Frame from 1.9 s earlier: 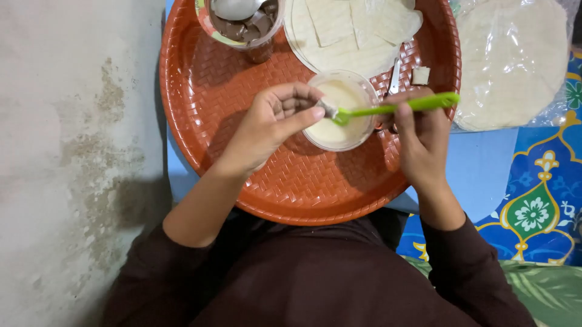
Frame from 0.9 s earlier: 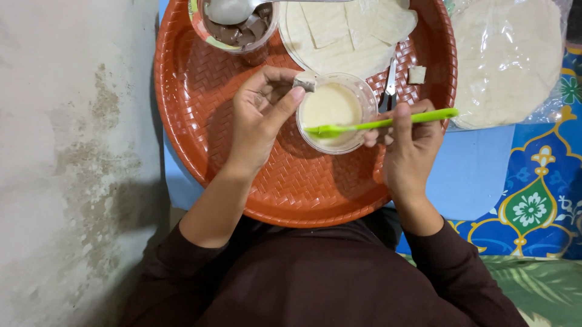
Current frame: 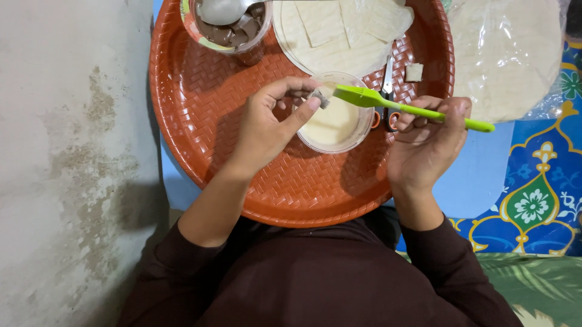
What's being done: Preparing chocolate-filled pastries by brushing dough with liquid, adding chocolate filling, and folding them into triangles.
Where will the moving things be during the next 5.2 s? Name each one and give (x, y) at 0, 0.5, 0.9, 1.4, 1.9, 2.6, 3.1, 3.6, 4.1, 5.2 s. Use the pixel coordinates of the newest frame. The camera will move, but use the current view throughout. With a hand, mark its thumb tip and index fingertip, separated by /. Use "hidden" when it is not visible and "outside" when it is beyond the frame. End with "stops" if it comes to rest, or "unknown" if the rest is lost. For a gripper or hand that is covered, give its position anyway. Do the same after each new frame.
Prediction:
green silicone brush: (411, 110) (410, 113) (410, 115) (410, 117) (403, 116) (393, 99) stops
small folded pastry: (319, 98) (320, 99) (320, 99) (319, 101) (319, 102) (328, 109) (332, 108) stops
left hand: (322, 99)/(321, 86) (320, 102)/(320, 90) (321, 103)/(319, 91) (320, 104)/(318, 92) (319, 105)/(314, 94) (324, 118)/(317, 102) (330, 114)/(326, 102) (330, 113)/(327, 105) (330, 113)/(326, 107) (331, 118)/(326, 112)
right hand: (470, 105)/(448, 108) (461, 104)/(446, 111) (462, 108)/(450, 113) (462, 110)/(452, 111) (438, 99)/(439, 102) (328, 139)/(341, 84) (331, 117)/(334, 101) (333, 114)/(337, 101) (335, 114)/(338, 101) (339, 110)/(341, 106)

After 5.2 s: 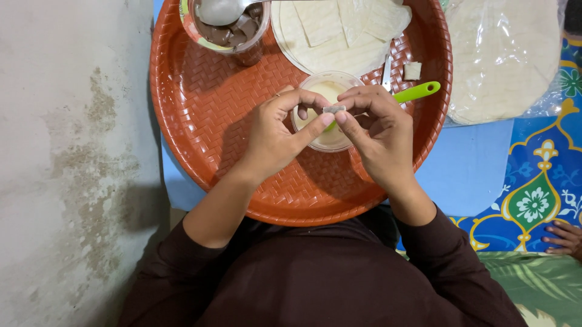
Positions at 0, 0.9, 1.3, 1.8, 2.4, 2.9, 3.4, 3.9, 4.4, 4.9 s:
green silicone brush: (394, 98) (394, 98) (394, 98) (394, 98) (394, 98) (394, 98) (394, 98) (394, 98) (364, 101) (286, 96)
small folded pastry: (334, 109) (321, 107) (318, 102) (333, 115) (336, 117) (338, 115) (339, 116) (543, 52) (412, 90) (410, 91)
clear tub of white liquid: (331, 109) (331, 109) (331, 109) (331, 109) (331, 109) (331, 109) (331, 109) (333, 113) (315, 113) (246, 112)
left hand: (329, 118)/(325, 112) (323, 116)/(315, 105) (320, 110)/(303, 72) (333, 116)/(317, 76) (334, 124)/(314, 71) (333, 122)/(317, 81) (332, 123)/(322, 85) (299, 98)/(303, 76) (274, 107)/(285, 88) (207, 113)/(207, 92)
right hand: (338, 110)/(340, 106) (354, 112)/(361, 99) (351, 150)/(353, 136) (350, 124)/(351, 100) (336, 126)/(341, 112) (336, 123)/(340, 110) (334, 126)/(342, 108) (532, 57)/(551, 49) (424, 94)/(425, 86) (411, 104)/(420, 94)

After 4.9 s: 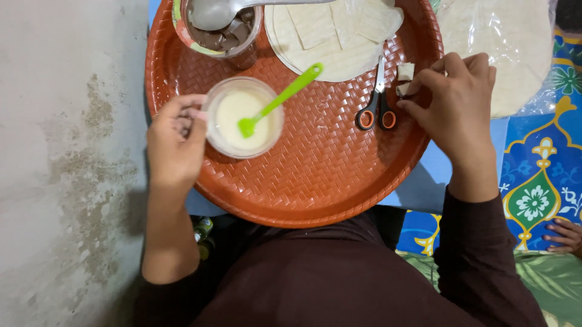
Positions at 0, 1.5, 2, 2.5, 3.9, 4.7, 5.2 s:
green silicone brush: (280, 99) (246, 101) stops
clear tub of white liquid: (244, 117) (208, 117) stops
cut pastry wrapper piece: (355, 23) (343, 110) (331, 128) (327, 122) (319, 29) stops
curved pastry wrapper piece: hidden hidden hidden hidden (366, 104) (322, 132) (325, 123)
left hand: (206, 120)/(206, 100) (323, 132)/(314, 94) (320, 132)/(323, 122) (321, 131)/(319, 128) (350, 109)/(348, 65) (306, 132)/(310, 123) (305, 132)/(311, 119)
right hand: (406, 102)/(413, 92) (364, 88)/(361, 96) (334, 121)/(329, 112) (339, 35)/(350, 9) (396, 79)/(389, 86) (344, 125)/(342, 109) (348, 116)/(343, 106)

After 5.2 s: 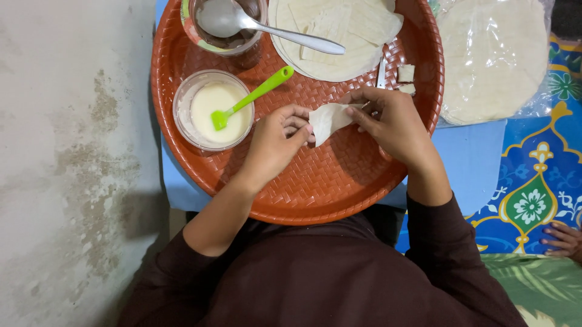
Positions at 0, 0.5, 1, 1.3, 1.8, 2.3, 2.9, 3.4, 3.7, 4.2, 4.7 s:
cut pastry wrapper piece: (327, 25) (327, 25) (327, 25) (327, 25) (319, 26) (378, 72) (334, 126) (338, 133) stops
curved pastry wrapper piece: (328, 120) (330, 122) (332, 132) (319, 134) (316, 128) (311, 121) (299, 125) (320, 113) (318, 116) (319, 117) (323, 124)
left hand: (308, 128)/(314, 116) (315, 132)/(319, 116) (325, 147)/(323, 131) (315, 138)/(317, 124) (316, 139)/(317, 119) (313, 130)/(313, 108) (303, 127)/(305, 121) (310, 136)/(319, 130) (311, 139)/(320, 133) (323, 152)/(322, 131) (310, 145)/(317, 115)
right hand: (352, 113)/(347, 103) (350, 118)/(344, 101) (348, 127)/(339, 108) (359, 55)/(352, 44) (323, 41)/(319, 30) (403, 77)/(387, 49) (365, 120)/(347, 122) (347, 143)/(344, 119) (348, 144)/(342, 119) (347, 150)/(342, 133) (343, 149)/(342, 134)

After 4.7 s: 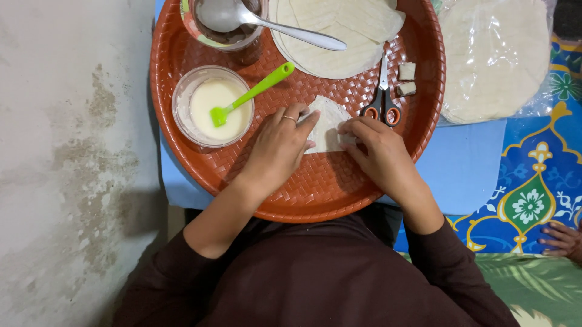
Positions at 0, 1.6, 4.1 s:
metal spoon: (264, 24) (271, 16) outside
curved pastry wrapper piece: (323, 123) (313, 133) (313, 133)
left hand: (309, 143)/(317, 114) (265, 69)/outside (279, 31)/outside
right hand: (343, 148)/(343, 133) (317, 34)/(333, 11) outside

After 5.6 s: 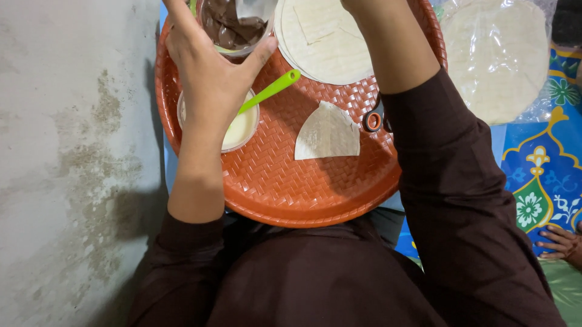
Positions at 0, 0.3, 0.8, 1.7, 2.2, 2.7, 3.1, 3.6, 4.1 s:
metal spoon: (253, 7) (295, 12) (408, 104) (406, 126) (406, 126) (401, 124) (394, 123) (400, 123) (414, 128)
curved pastry wrapper piece: (316, 134) (316, 134) (326, 137) (330, 141) (332, 130) stops
left hand: (272, 42)/outside (266, 69)/(196, 38) (317, 122)/(317, 95) (327, 131)/(329, 120) (326, 124)/(329, 116) (333, 125)/(340, 119) (338, 122)/(346, 116) (335, 124)/(343, 116) (329, 123)/(338, 114)
right hand: outside outside (462, 88)/(452, 95) (459, 107)/(450, 106) (455, 105)/(449, 101) (451, 103)/(446, 99) (442, 102)/(438, 101) (452, 102)/(448, 100) (458, 114)/(461, 111)

